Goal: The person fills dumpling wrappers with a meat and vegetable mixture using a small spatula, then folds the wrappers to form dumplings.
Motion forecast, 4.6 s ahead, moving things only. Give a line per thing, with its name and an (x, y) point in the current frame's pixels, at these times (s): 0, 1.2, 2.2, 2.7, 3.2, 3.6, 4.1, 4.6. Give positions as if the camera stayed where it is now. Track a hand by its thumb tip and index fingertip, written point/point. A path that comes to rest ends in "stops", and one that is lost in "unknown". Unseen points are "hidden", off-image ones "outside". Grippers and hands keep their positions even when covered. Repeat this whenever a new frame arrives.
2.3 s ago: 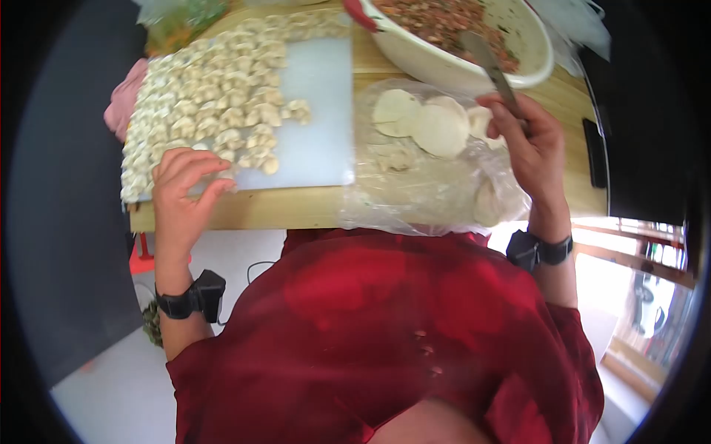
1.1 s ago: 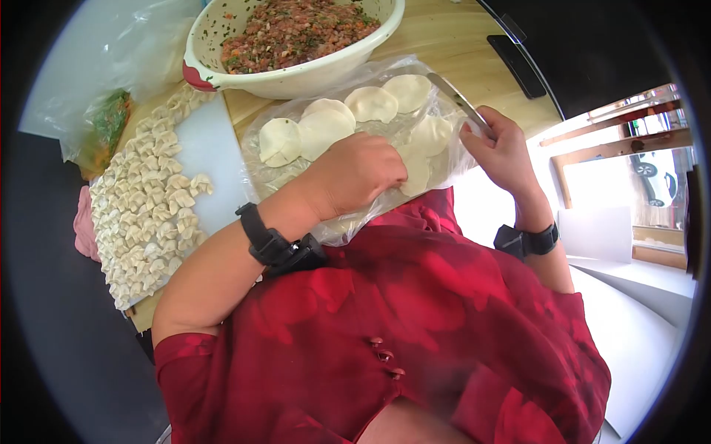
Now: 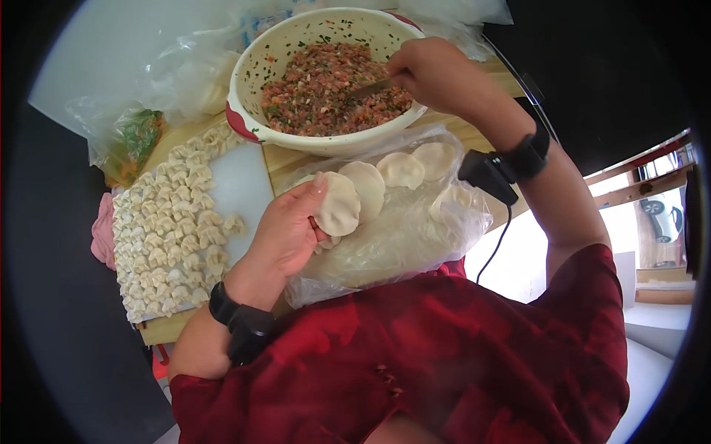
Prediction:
small metal spatula: (378, 87) (364, 116) (367, 114) (341, 142) (338, 138) (335, 174) (347, 217) (337, 145)
round dumpling wrapper: (336, 203) (345, 181) (336, 189) (331, 182) (326, 180) (324, 189) (336, 185) (327, 175)
left hand: (323, 180)/(344, 186) (306, 158)/(336, 152) (292, 157)/(323, 151) (281, 156)/(314, 148) (275, 157)/(306, 148) (274, 168)/(308, 156) (287, 170)/(328, 161) (305, 186)/(332, 172)
right hand: (397, 75)/(397, 70) (386, 110)/(393, 117) (381, 104)/(384, 104) (386, 145)/(370, 133) (395, 147)/(361, 132) (397, 176)/(359, 168) (359, 219)/(353, 202) (332, 187)/(342, 162)

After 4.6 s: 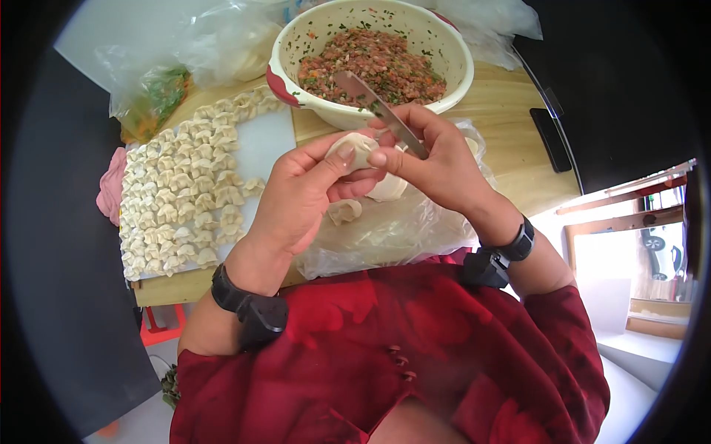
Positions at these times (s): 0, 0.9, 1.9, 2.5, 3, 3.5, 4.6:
small metal spatula: (383, 113) (367, 129) (326, 167) (349, 156) (436, 140) (517, 194) (531, 154)
round dumpling wrapper: (354, 152) (352, 144) (213, 260) hidden hidden hidden hidden
round dumpling wrapper: (470, 201) (470, 201) (470, 201) (470, 201) (470, 201) (464, 195) (400, 178)
clear plastic bag: (394, 211) (394, 211) (394, 211) (394, 211) (394, 211) (408, 205) (399, 200)
left hand: (351, 144)/(374, 138) (346, 153)/(344, 142) (217, 257)/(216, 252) (217, 262)/(216, 256) (231, 240)/(234, 231) (447, 210)/(457, 205) (407, 167)/(412, 165)
right hand: (374, 151)/(383, 131) (368, 147)/(370, 140) (333, 189)/(330, 191) (351, 178)/(347, 180) (440, 162)/(432, 163) (497, 222)/(509, 218) (535, 174)/(522, 166)

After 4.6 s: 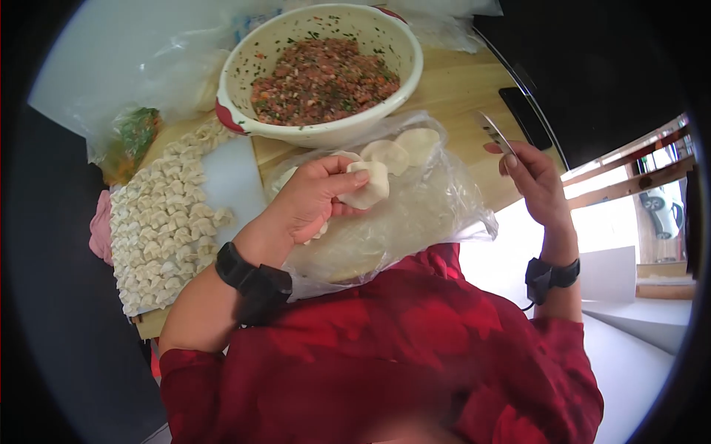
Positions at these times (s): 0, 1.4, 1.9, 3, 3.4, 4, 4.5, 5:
small metal spatula: (498, 137) (321, 107) (306, 94) (326, 64) (308, 70) (291, 163) (279, 73) (288, 72)
round dumpling wrapper: (366, 184) (265, 165) (252, 152) (268, 96) (274, 95) (277, 106) (280, 106) (278, 114)
left hand: (361, 174)/(370, 170) (249, 159)/(276, 153) (232, 148)/(262, 135) (240, 92)/(262, 79) (242, 90)/(264, 76) (238, 104)/(274, 86) (273, 102)/(288, 88) (267, 118)/(273, 104)
right hand: (505, 157)/(490, 151) (338, 99)/(326, 105) (333, 89)/(316, 97) (359, 70)/(336, 57) (347, 86)/(329, 65) (314, 139)/(292, 121) (298, 101)/(299, 89) (296, 113)/(306, 95)

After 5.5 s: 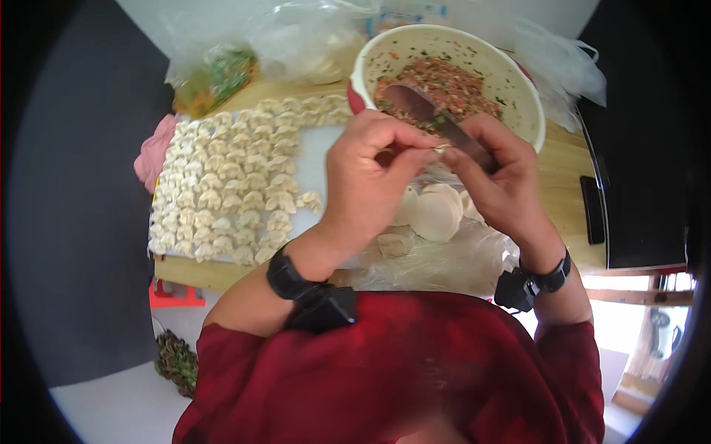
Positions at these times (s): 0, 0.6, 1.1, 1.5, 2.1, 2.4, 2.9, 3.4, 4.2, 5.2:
small metal spatula: (442, 124) (477, 130) (518, 118) (539, 138) (567, 156) (563, 157) (491, 122) (475, 152) (483, 111) (483, 117)
round dumpling wrapper: (438, 150) (312, 124) (311, 133) (317, 135) stops
round dumpling wrapper: (471, 206) (471, 206) (471, 206) (471, 206) (485, 206) (485, 201) (428, 223) (416, 206) (423, 136) (443, 145)
left hand: (426, 152)/(425, 144) (310, 119)/(308, 115) (299, 131)/(301, 123) (306, 127)/(306, 121) (475, 234)/(487, 227) (481, 217)/(485, 213) (439, 206)/(452, 203) (418, 179)/(433, 187) (406, 99)/(437, 108) (420, 111)/(446, 115)
right hand: (450, 155)/(452, 146) (470, 158)/(460, 147) (523, 150)/(510, 147) (544, 164)/(528, 161) (564, 180)/(550, 171) (563, 187)/(551, 179) (520, 135)/(514, 124) (493, 151)/(488, 148) (500, 122)/(491, 110) (472, 152)/(478, 147)

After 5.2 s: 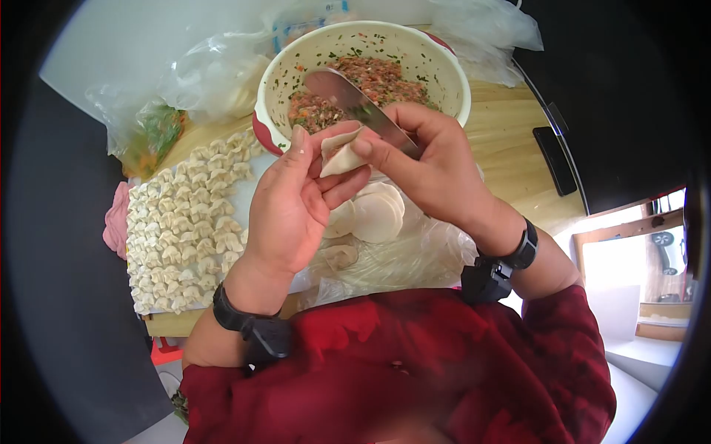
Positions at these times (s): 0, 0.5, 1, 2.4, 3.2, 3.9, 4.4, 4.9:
small metal spatula: (367, 112) (361, 123) (363, 118) (434, 118) (433, 128) (461, 125) (466, 127) (486, 175)
round dumpling wrapper: (343, 152) (344, 147) (352, 149) (239, 189) stops
left hand: (295, 132)/(335, 121) (328, 141)/(343, 120) (341, 152)/(341, 131) (221, 191)/(225, 182) (229, 173)/(229, 166) (237, 174)/(237, 156) (235, 171)/(234, 164) (228, 174)/(230, 163)
right hand: (363, 154)/(371, 146) (363, 150)/(374, 132) (364, 148)/(373, 144) (435, 147)/(424, 137) (434, 150)/(424, 144) (458, 149)/(447, 142) (463, 151)/(453, 144) (483, 175)/(483, 168)

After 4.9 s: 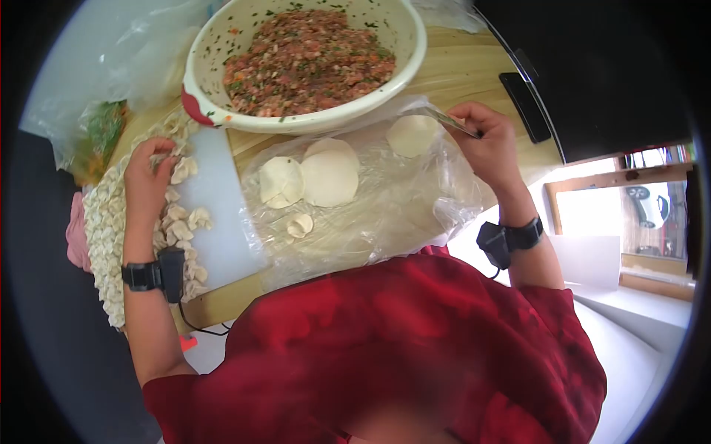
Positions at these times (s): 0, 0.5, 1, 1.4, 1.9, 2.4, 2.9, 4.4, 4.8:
small metal spatula: (453, 122) (437, 121) (432, 128) (438, 143) (322, 207) (352, 44) (349, 80) (309, 81) (306, 91)
round dumpling wrapper: (413, 135) (413, 135) (406, 140) (445, 138) (314, 176) (275, 197) (269, 190) (263, 156) (251, 130)
left hand: (167, 159)/(167, 146) (163, 178)/(160, 161) (173, 172)/(170, 164) (177, 184)/(173, 172) (348, 221)/(356, 186) (268, 169)/(290, 170) (250, 166)/(274, 163) (216, 141)/(255, 124) (202, 121)/(243, 100)
right hand: (450, 123)/(450, 115) (433, 132)/(436, 124) (429, 131)/(432, 124) (437, 137)/(439, 128) (345, 189)/(331, 171) (384, 45)/(379, 44) (373, 64)/(359, 66) (339, 82)/(323, 81) (386, 106)/(331, 84)

